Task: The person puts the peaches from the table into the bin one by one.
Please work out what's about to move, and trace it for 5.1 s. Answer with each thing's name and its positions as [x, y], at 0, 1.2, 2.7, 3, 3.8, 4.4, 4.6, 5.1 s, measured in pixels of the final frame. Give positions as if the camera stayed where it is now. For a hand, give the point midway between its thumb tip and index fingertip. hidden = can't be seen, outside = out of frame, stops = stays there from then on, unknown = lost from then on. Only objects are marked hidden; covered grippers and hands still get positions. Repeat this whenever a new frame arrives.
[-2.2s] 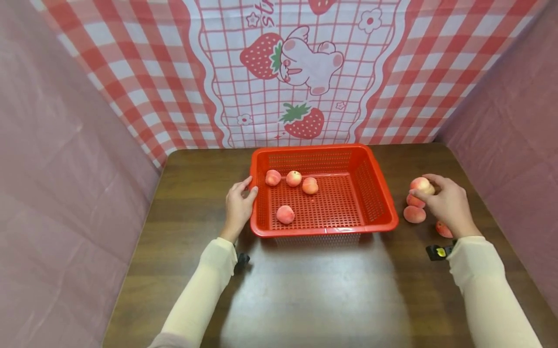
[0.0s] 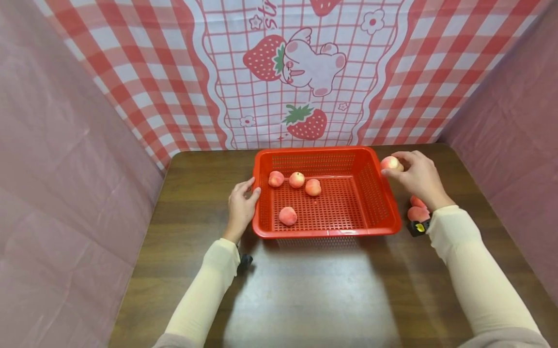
pale yellow-pink peach: [391, 165] [371, 167] [352, 178] [347, 176] [337, 184] stops
right hand: [390, 165] [372, 166] [353, 177] [349, 174] [339, 181] stops

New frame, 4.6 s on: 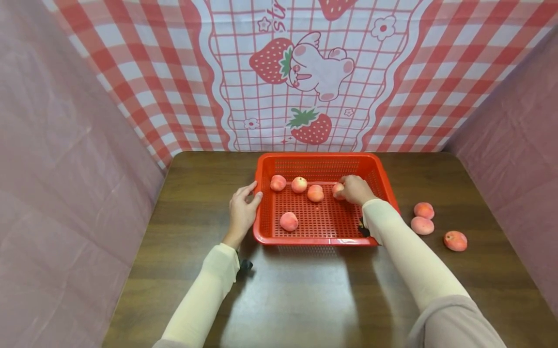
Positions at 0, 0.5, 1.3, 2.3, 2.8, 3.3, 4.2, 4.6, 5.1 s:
right hand: [341, 189] [340, 188] [343, 185] [345, 176] [352, 167] [367, 159] [401, 159] [419, 170] [426, 186]

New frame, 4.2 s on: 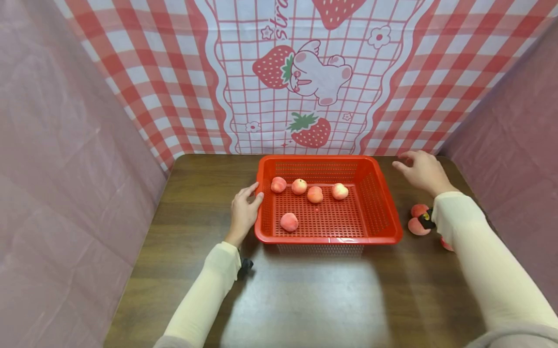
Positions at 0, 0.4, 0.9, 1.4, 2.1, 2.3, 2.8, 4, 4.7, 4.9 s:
reddish flat peach: [419, 211] [419, 211] [419, 211] [419, 211] [420, 210] [420, 210] [421, 210] [421, 203] [423, 189] [421, 188]
right hand: [397, 161] [414, 171] [421, 188] [424, 201] [422, 209] [422, 209] [423, 208] [424, 199] [425, 184] [423, 183]

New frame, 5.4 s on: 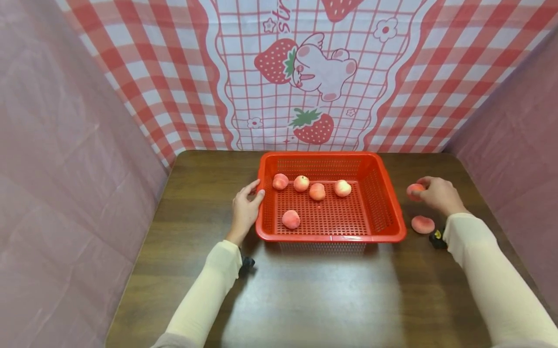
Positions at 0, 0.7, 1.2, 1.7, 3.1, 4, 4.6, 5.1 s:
reddish flat peach: [417, 191] [412, 197] [410, 185] [403, 175] [370, 182] [358, 192] [353, 204] [348, 209]
right hand: [419, 187] [415, 193] [412, 181] [404, 170] [371, 180] [358, 190] [353, 201] [348, 207]

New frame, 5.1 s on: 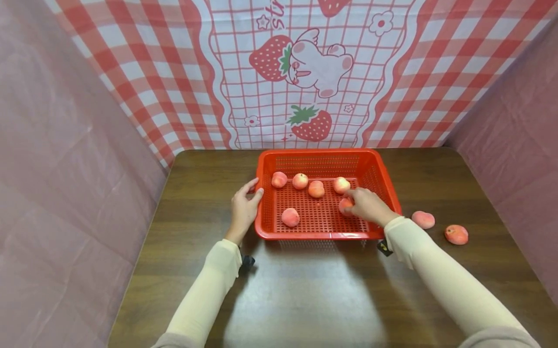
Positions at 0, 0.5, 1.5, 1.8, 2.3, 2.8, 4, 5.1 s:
right hand: [347, 204] [344, 207] [343, 208] [346, 207] [351, 209] [349, 210] [346, 211] [355, 196]

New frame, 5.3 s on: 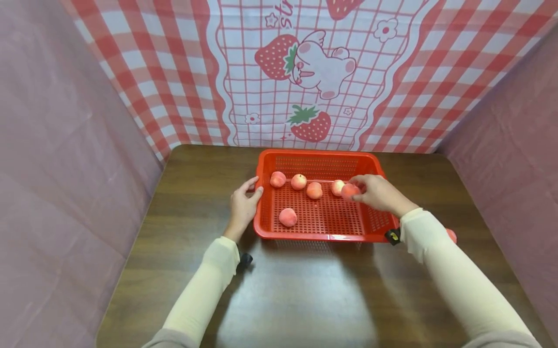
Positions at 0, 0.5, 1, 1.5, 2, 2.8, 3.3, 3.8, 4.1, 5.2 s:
reddish flat peach: [350, 192] [352, 209] [361, 225] [361, 223] [360, 214] stops
right hand: [354, 191] [353, 205] [365, 223] [365, 223] [363, 213] [363, 185] [375, 169] [393, 165] [402, 167] [423, 207]

